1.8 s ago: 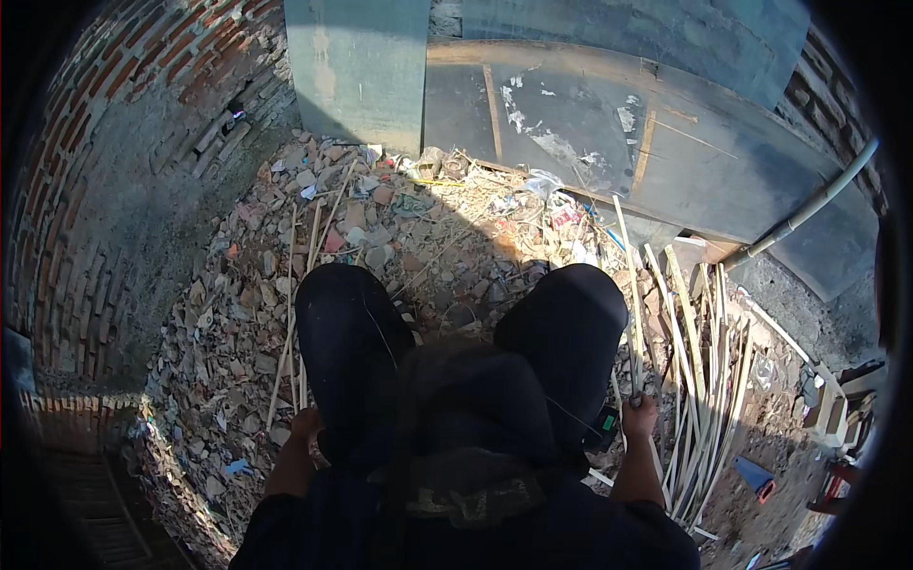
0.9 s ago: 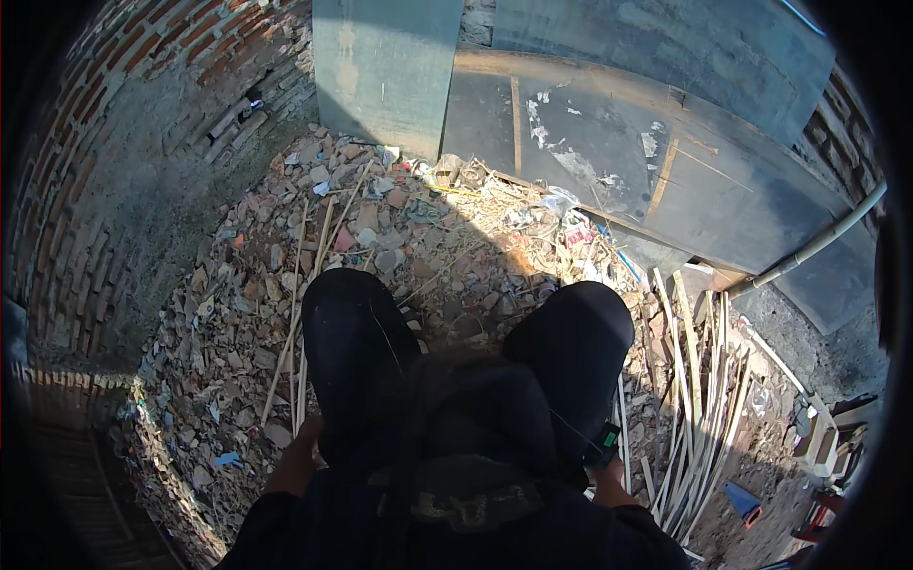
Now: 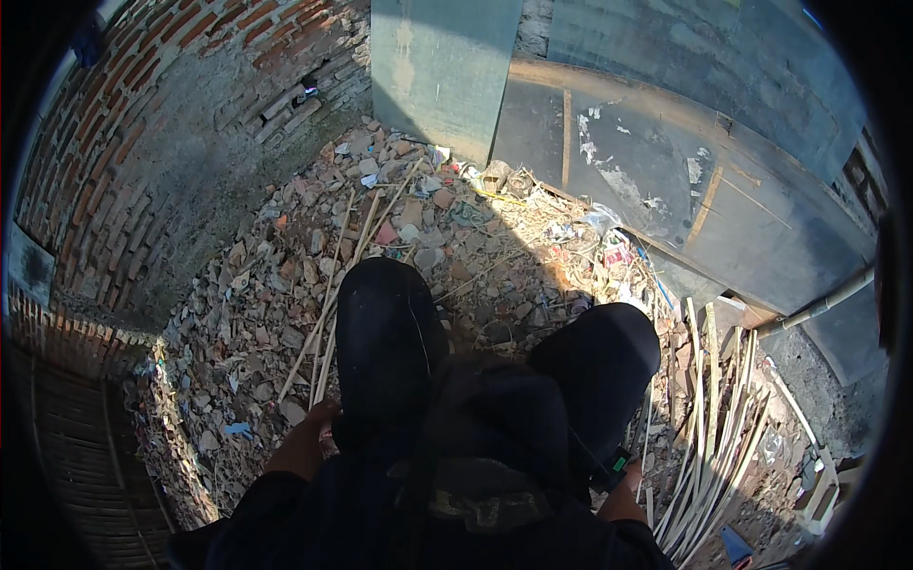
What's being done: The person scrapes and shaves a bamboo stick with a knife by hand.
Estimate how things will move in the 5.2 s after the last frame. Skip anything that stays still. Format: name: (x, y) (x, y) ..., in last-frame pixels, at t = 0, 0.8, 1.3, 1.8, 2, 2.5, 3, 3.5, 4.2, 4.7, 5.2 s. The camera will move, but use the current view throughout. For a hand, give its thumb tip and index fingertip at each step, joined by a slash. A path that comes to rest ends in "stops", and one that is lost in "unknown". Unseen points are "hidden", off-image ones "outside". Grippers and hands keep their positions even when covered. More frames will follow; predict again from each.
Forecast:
long pale bamboo stick: (645, 442) (660, 270) (504, 210) (405, 205) (395, 205) (414, 234) (418, 242) (415, 237) (415, 231) stops
long knife with wooden handle: hidden (669, 248) (507, 176) (422, 164) (382, 249) (382, 272) (424, 203) (376, 274) (375, 276) (382, 269) (397, 240)
left hand: (338, 422)/(340, 424) (334, 230)/(328, 214) (380, 231)/(371, 185) (306, 328)/(297, 344) (324, 362)/(321, 381) (336, 365)/(328, 381) stops
right hand: (624, 449)/(631, 455) (680, 320)/(684, 312) (588, 236)/(584, 220) (516, 193)/(513, 165) (459, 252)/(457, 232) (457, 271)/(452, 255) (483, 236)/(482, 223) (450, 275)/(447, 260) (446, 278)/(440, 263) (456, 261)/(453, 246) (458, 255)/(461, 241)

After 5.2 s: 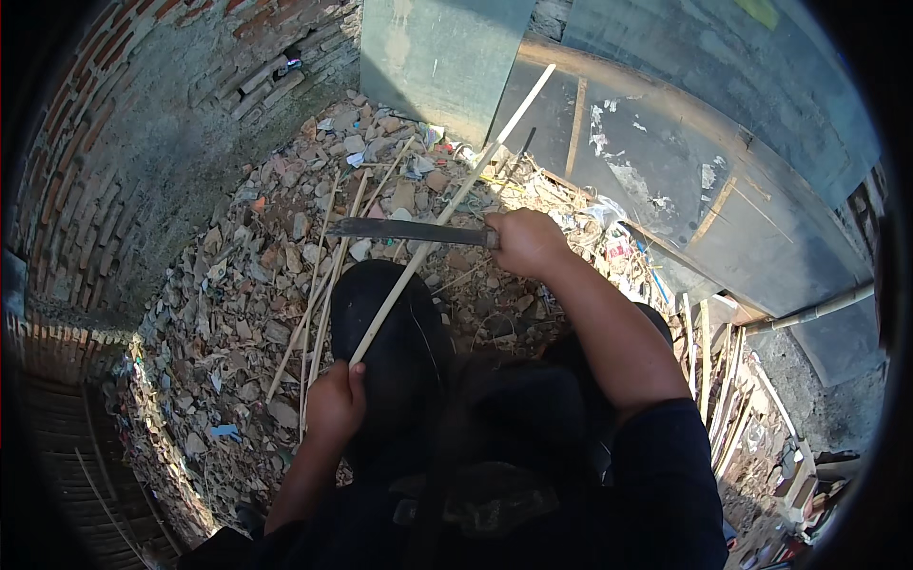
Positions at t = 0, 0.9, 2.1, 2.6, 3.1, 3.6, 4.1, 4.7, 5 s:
long pale bamboo stick: (442, 219) (442, 215) (437, 211) (442, 190) (450, 195) (448, 203) (447, 215) (448, 207) (455, 215)
long knife with wooden handle: (421, 231) (389, 281) (430, 192) (412, 256) (416, 253) (454, 176) (457, 187) (418, 229) (488, 155)
right hand: (489, 254)/(492, 238) (474, 270)/(469, 253) (504, 235)/(506, 216) (506, 257)/(504, 240) (503, 259)/(501, 242) (524, 229)/(527, 210) (529, 230)/(531, 213) (514, 244)/(510, 228) (545, 214)/(545, 200)

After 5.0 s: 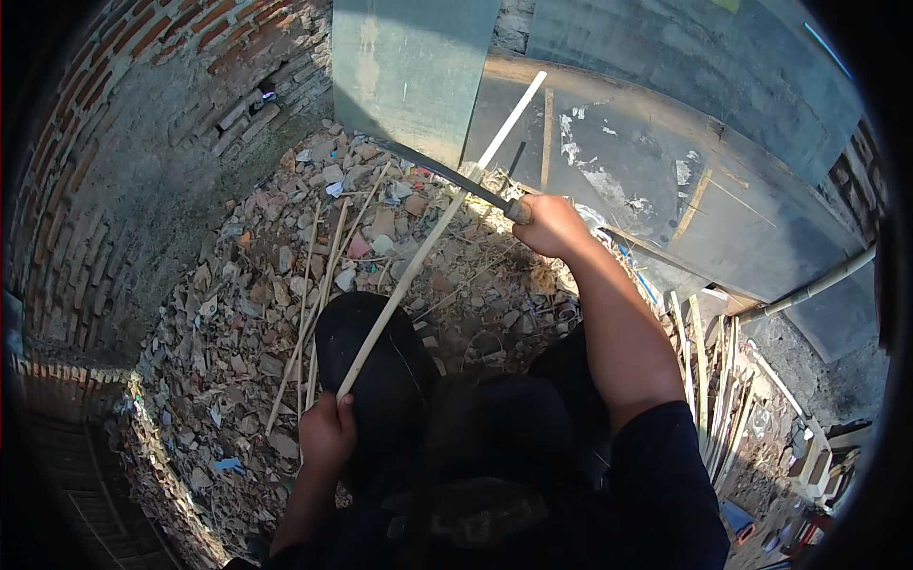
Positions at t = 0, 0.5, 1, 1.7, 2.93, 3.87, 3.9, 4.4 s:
long knife with wooden handle: (458, 178) (430, 211) (409, 224) (451, 180) (422, 223) (440, 201) (424, 212) (417, 219)
left hand: (348, 395)/(338, 411) (348, 396)/(337, 412) (346, 399)/(336, 414) (331, 405)/(326, 427) (332, 397)/(327, 414) stops
right hand: (519, 231)/(518, 217) (506, 252)/(507, 238) (496, 257)/(492, 238) (518, 234)/(516, 218) (493, 259)/(493, 249) (515, 242)/(511, 227) (507, 248)/(502, 232) (507, 246)/(505, 229)

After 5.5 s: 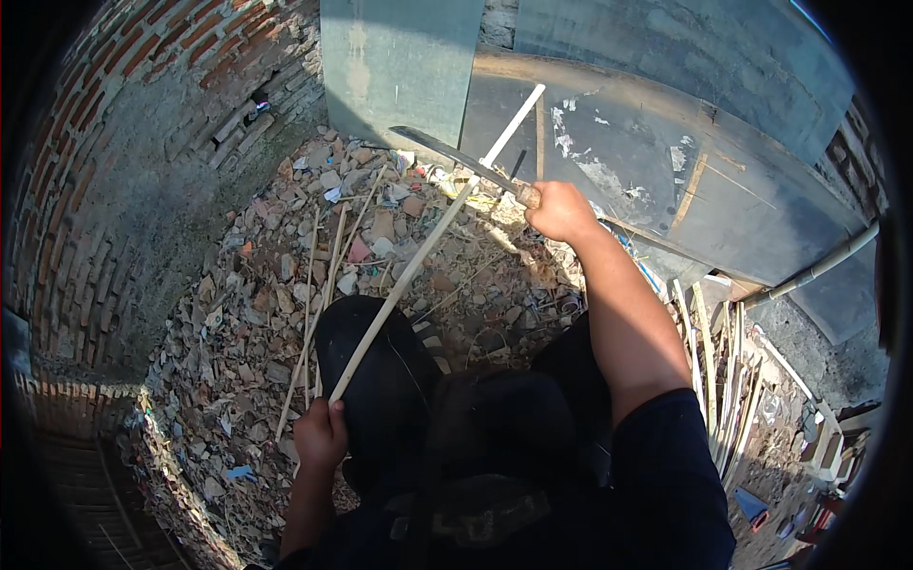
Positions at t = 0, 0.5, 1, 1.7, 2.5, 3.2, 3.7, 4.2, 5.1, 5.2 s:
long pale bamboo stick: (429, 242) (429, 250) (434, 254) (423, 250) (420, 260) (419, 248) (426, 263) (431, 261) (439, 265) (436, 268)
long knife with wooden handle: (471, 162) (483, 151) (524, 132) (440, 211) (407, 237) (428, 213) (399, 264) (447, 195) (476, 189) (467, 196)
left hand: (337, 403)/(329, 418) (328, 418)/(323, 431) (327, 421)/(319, 430) (333, 416)/(330, 425) (333, 413)/(330, 428) (332, 411)/(329, 426) (330, 410)/(327, 426) (331, 407)/(326, 423) (317, 416)/(313, 431) (316, 416)/(312, 431)
right hand: (523, 222)/(523, 208) (533, 215)/(530, 200) (551, 197)/(554, 188) (517, 244)/(515, 223) (498, 248)/(496, 230) (501, 251)/(503, 238) (487, 264)/(488, 249) (514, 235)/(515, 226) (536, 224)/(533, 209) (534, 229)/(531, 213)

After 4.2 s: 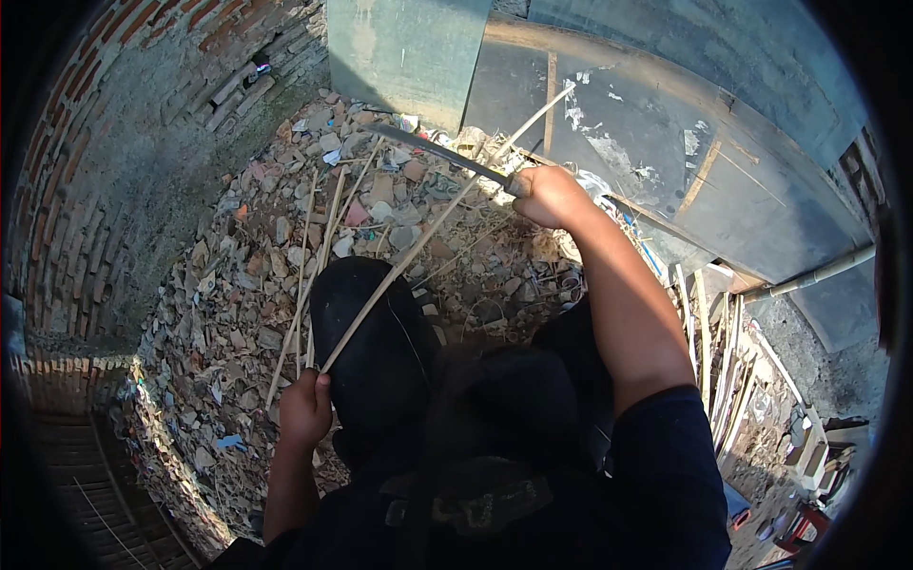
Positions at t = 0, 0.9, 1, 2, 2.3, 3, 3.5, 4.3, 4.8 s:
long pale bamboo stick: (435, 227) (443, 231) (440, 234) (410, 244) (405, 245) (393, 246) (412, 206) (426, 222) (427, 229)
long knife with wooden handle: (456, 160) (487, 155) (477, 162) (441, 187) (457, 172) (528, 117) (466, 123) (422, 189) (438, 175)
left hand: (324, 374)/(318, 390) (309, 382)/(305, 398) (308, 382)/(304, 398) (274, 412)/(271, 429) (273, 411)/(268, 431) (256, 420)/(258, 434) (301, 400)/(301, 418) (328, 390)/(327, 409) (329, 388)/(327, 405)
right hand: (523, 205)/(524, 197) (546, 196)/(544, 181) (543, 200)/(541, 185) (534, 208)/(533, 192) (536, 203)/(533, 185) (572, 177)/(574, 165) (530, 186)/(531, 170) (497, 222)/(499, 208) (502, 224)/(504, 210)

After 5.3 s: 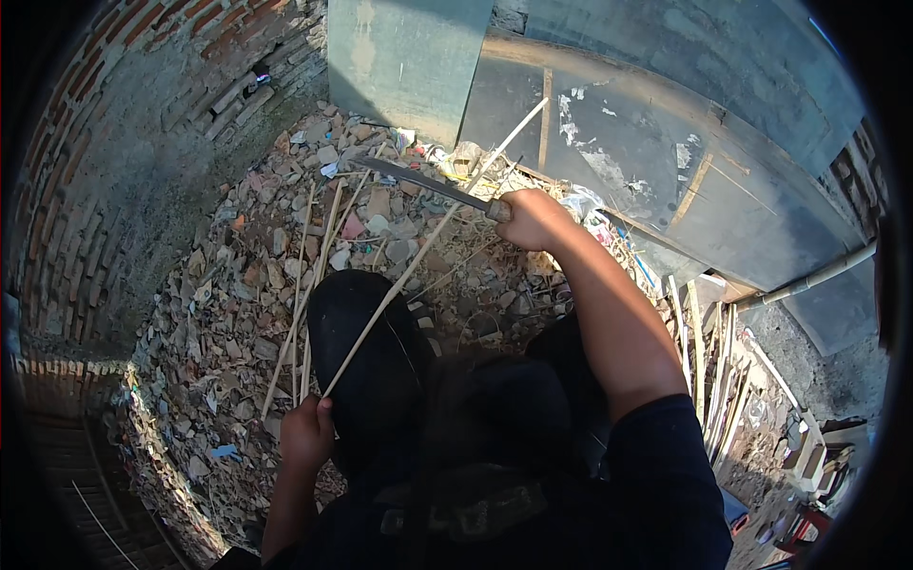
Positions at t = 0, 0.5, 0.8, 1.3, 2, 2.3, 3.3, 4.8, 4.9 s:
long knife with wooden handle: (439, 188) (433, 194) (438, 191) (463, 178) (503, 136) (454, 174) (408, 225) (421, 195) (404, 212)
right hand: (498, 232)/(502, 218) (498, 237)/(497, 224) (503, 232)/(505, 217) (522, 222)/(522, 211) (549, 199)/(550, 190) (537, 207)/(536, 192) (486, 251)/(488, 230) (498, 226)/(495, 206) (490, 236)/(486, 216)

